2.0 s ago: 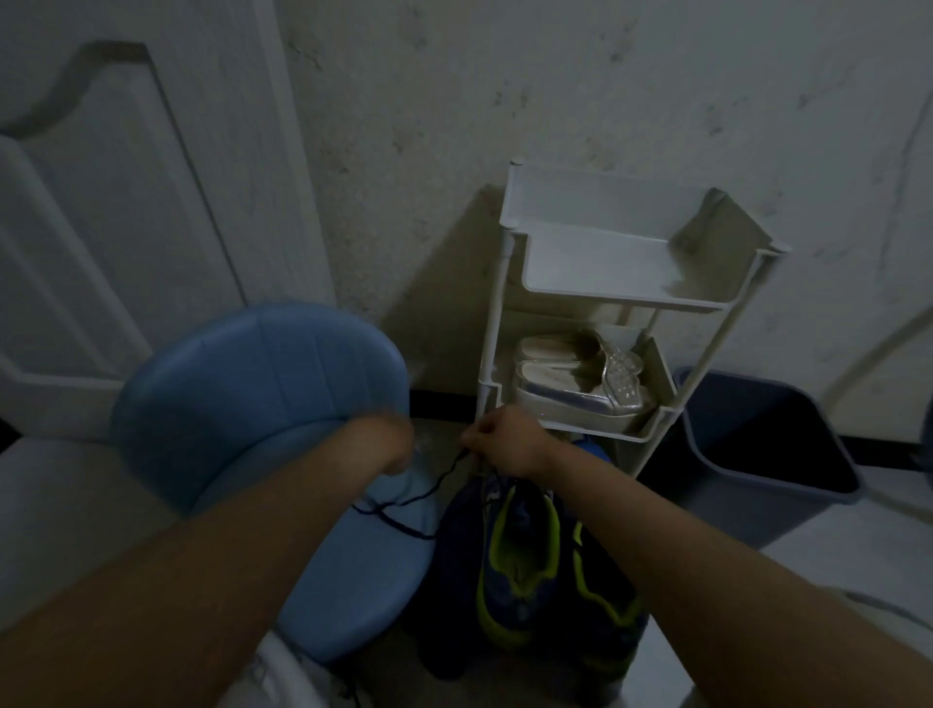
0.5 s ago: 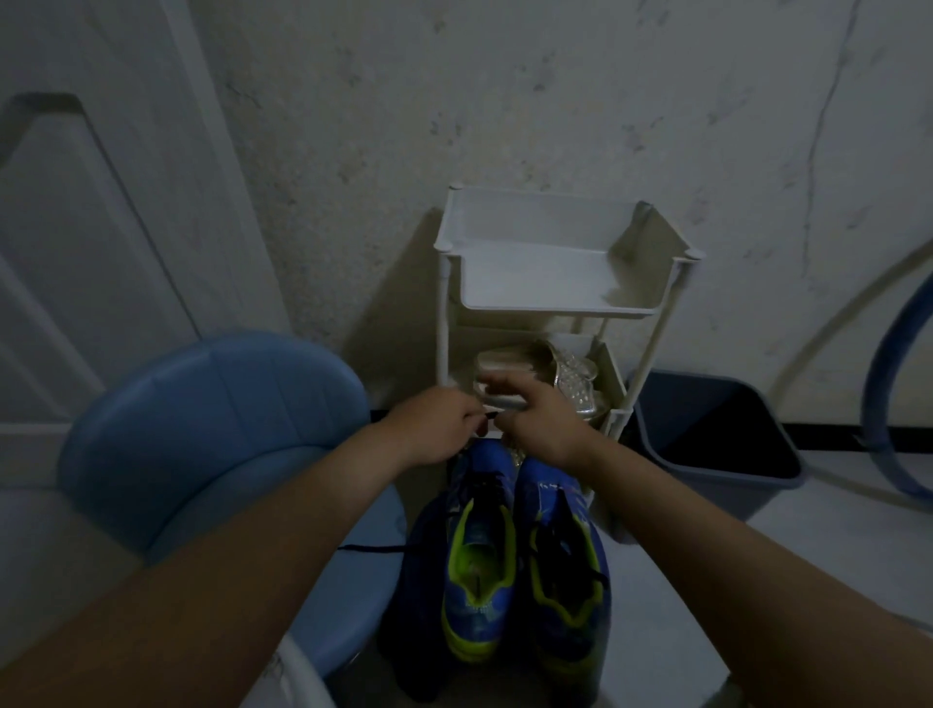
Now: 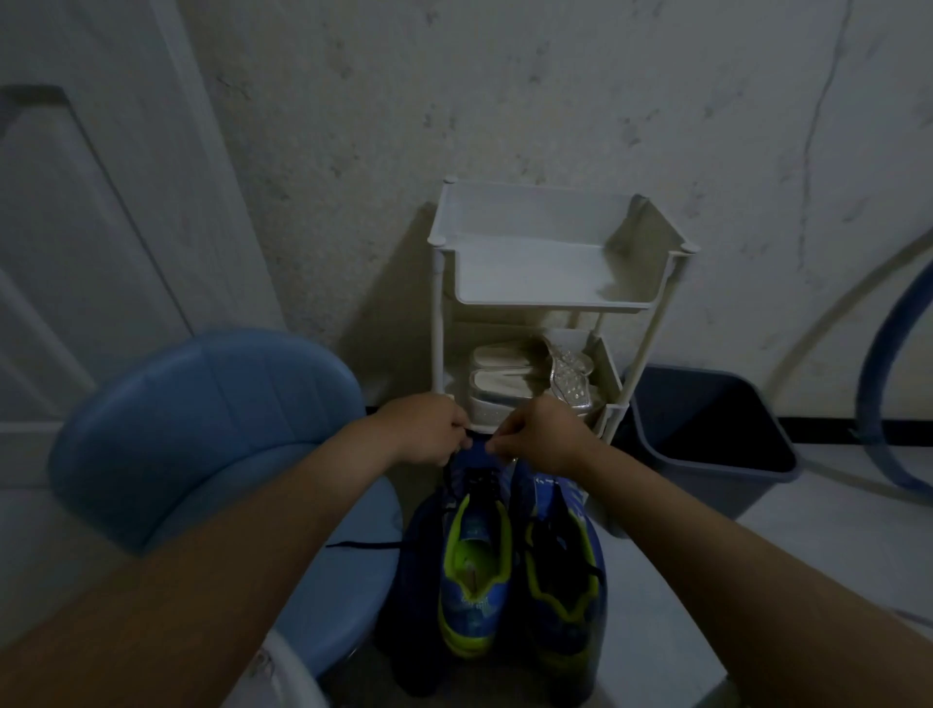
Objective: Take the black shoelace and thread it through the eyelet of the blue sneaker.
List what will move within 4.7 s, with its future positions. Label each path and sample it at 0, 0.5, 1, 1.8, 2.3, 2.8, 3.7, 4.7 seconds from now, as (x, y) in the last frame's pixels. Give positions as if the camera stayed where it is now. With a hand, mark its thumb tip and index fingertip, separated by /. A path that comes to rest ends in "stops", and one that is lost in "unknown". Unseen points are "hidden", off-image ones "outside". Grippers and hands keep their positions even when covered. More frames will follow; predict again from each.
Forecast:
black shoelace: (480, 444) (485, 458) (479, 487) (503, 498) (508, 502) (502, 491) (516, 436) (502, 435)
left hand: (462, 429)/(470, 447) (482, 443)/(484, 460) (480, 462)/(476, 476) (495, 496)/(492, 505) (501, 508)/(498, 512) (484, 500)/(489, 495) (517, 374)/(524, 384) (514, 443)/(513, 456)
right hand: (488, 444)/(497, 451) (484, 463)/(492, 462) (485, 506)/(516, 486) (511, 507)/(533, 498) (520, 507)/(531, 518) (534, 479)/(530, 490) (503, 459)/(503, 479) (504, 406)/(504, 421)

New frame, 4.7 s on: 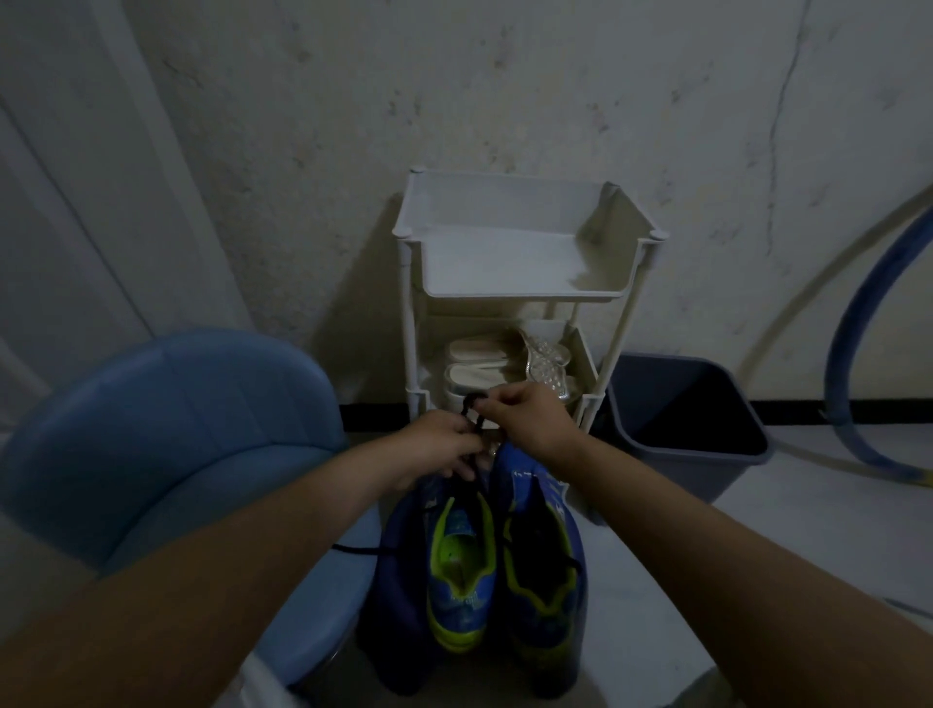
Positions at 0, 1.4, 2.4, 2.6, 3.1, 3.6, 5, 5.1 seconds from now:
black shoelace: (475, 431) hidden (463, 484) stops
black shoelace: (541, 553) (535, 524) (526, 424) (544, 421) (535, 440) (555, 395) (554, 427) (554, 427)
left hand: (490, 437)/(489, 451) (519, 523)/(501, 503) (472, 352)/(477, 374) (466, 356)/(457, 376) (556, 408)/(557, 391) (507, 350)/(508, 380) (540, 417)/(546, 410) (533, 409)/(544, 404)
right hand: (478, 400)/(479, 416) (536, 526)/(537, 514) (558, 427)/(554, 446) (585, 429)/(584, 436) (538, 417)/(539, 430) (564, 430)/(566, 434) (559, 435)/(552, 437) (564, 439)/(557, 440)

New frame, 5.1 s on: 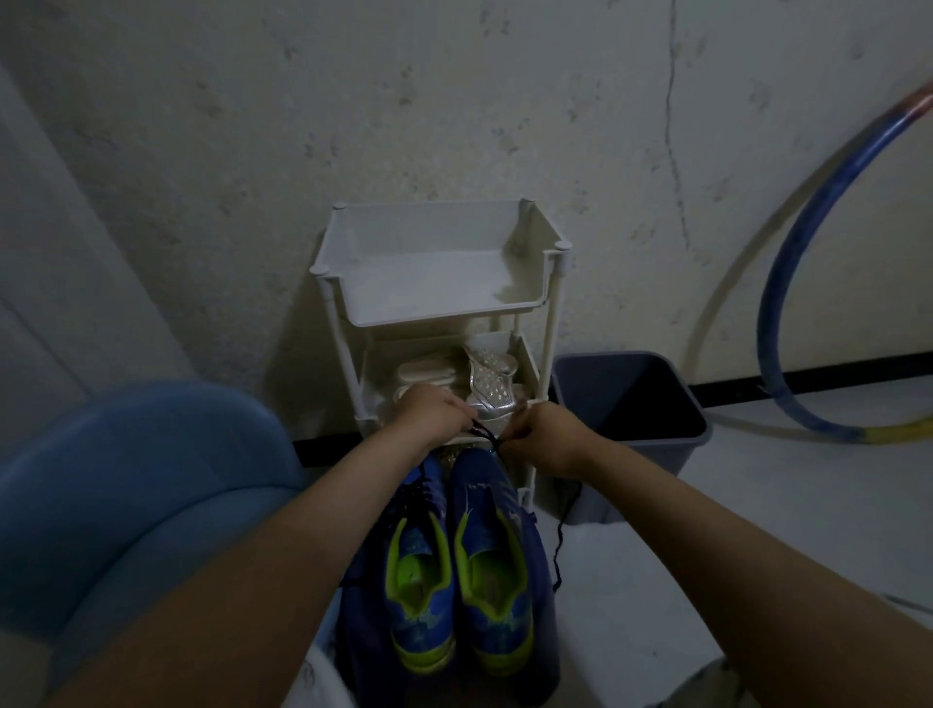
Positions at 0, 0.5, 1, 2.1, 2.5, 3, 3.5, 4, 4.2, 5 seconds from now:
black shoelace: (491, 436) (484, 456) (515, 483) (506, 499) (502, 497) (498, 491) (495, 489) (486, 489) (473, 472) (469, 464)
left hand: (471, 421)/(480, 416) (500, 423)/(501, 409) (465, 462)/(496, 463) (487, 497)/(486, 490) (489, 488)/(484, 489) (485, 487)/(481, 489) (482, 483)/(482, 488) (463, 490)/(468, 474) (446, 454)/(451, 433) (456, 440)/(458, 444)
right hand: (502, 447)/(497, 449) (496, 400)/(485, 420) (514, 413)/(502, 419) (512, 470)/(515, 471) (509, 476)/(514, 483) (497, 474)/(506, 472) (501, 479)/(503, 481) (482, 484)/(493, 483) (481, 487)/(494, 484) (478, 485)/(481, 474)

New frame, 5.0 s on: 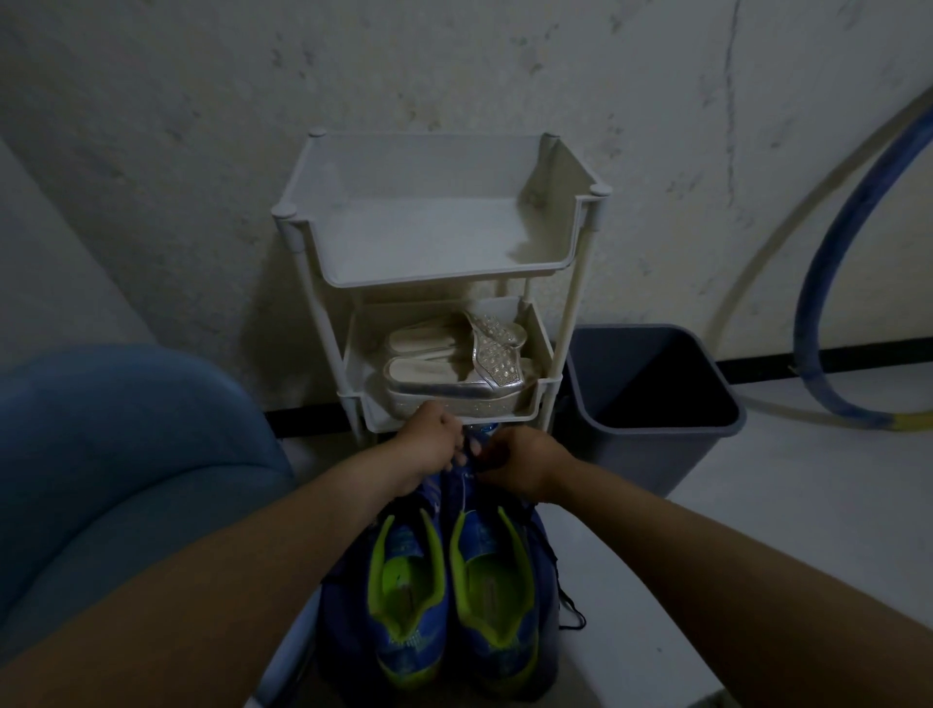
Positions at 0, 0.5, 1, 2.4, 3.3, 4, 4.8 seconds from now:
black shoelace: (469, 453) (460, 449) (456, 466) (443, 402) (431, 394) (454, 402) (472, 425)
left hand: (455, 424)/(457, 429) (433, 423)/(422, 441) (428, 430)/(418, 431) (419, 380)/(412, 388) (374, 359)/(383, 381) (378, 387)/(379, 414) (436, 414)/(430, 437)
right hand: (479, 477)/(482, 463) (484, 476)/(482, 462) (486, 479)/(482, 464) (448, 445)/(438, 433) (395, 343)/(383, 371) (527, 418)/(535, 409) (504, 425)/(508, 430)

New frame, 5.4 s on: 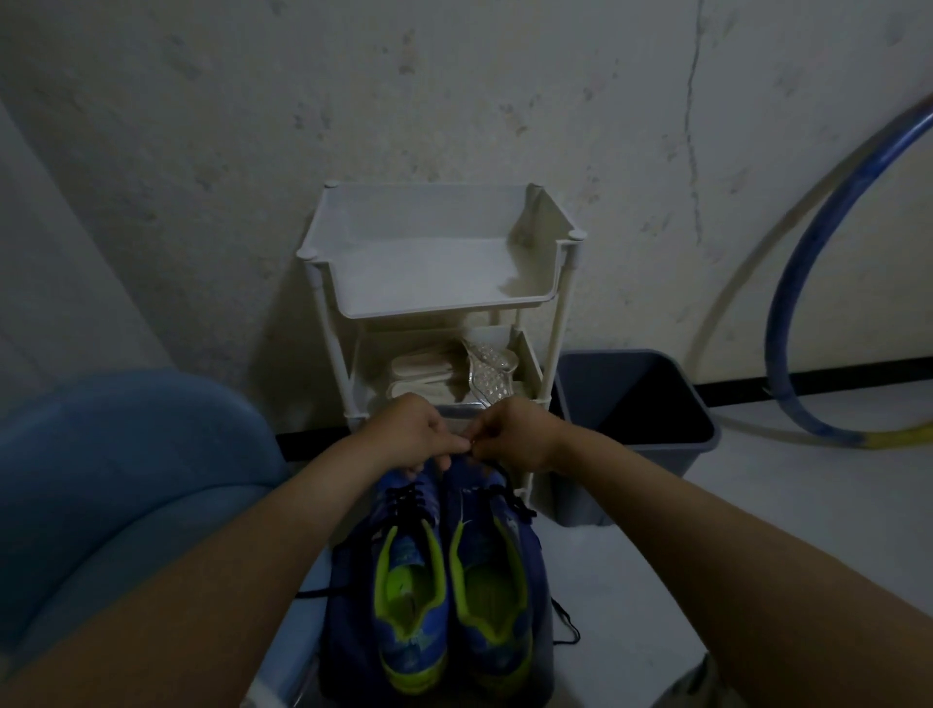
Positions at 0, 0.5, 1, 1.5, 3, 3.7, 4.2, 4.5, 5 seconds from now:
black shoelace: (474, 457) (464, 464) (466, 466) (467, 496) (439, 463) (427, 420) (415, 415) (417, 418) (414, 432)
left hand: (465, 438)/(452, 454) (468, 442)/(455, 456) (459, 465)/(461, 459) (456, 511)/(442, 510) (422, 439)/(425, 445) (444, 447)/(446, 458) (384, 360)/(402, 366) (424, 460)/(435, 453) (373, 402)/(395, 411)
right hand: (474, 454)/(462, 446) (466, 457)/(463, 455) (473, 459)/(478, 464) (471, 485)/(479, 485) (451, 474)/(446, 462) (422, 390)/(419, 401) (431, 445)/(433, 450) (409, 394)/(409, 409) (448, 433)/(439, 434)

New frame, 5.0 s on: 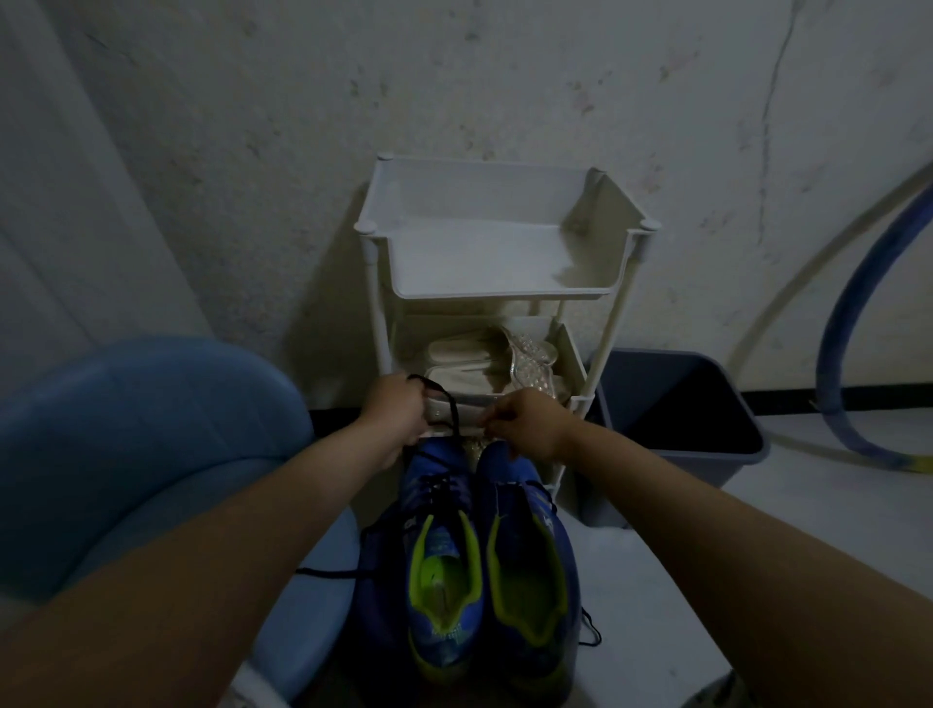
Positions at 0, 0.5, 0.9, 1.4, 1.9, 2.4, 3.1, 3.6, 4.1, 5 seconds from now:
black shoelace: (455, 420) (497, 483) (511, 482) (509, 482) (513, 481) (515, 470) (547, 373) (561, 289) (569, 167) (522, 483)
left hand: (415, 387)/(437, 397) (442, 457)/(452, 440) (474, 470)/(473, 467) (470, 463)/(459, 480) (448, 466)/(438, 470) (444, 380)/(435, 396) (503, 178)/(503, 220) outside outside (445, 427)/(451, 440)
right hand: (491, 424)/(480, 425) (535, 478)/(537, 473) (537, 483)/(531, 475) (537, 484)/(538, 483) (539, 466)/(548, 468) (538, 370)/(541, 406) (597, 189)/(590, 243) (641, 23)/outside outside (546, 422)/(534, 421)

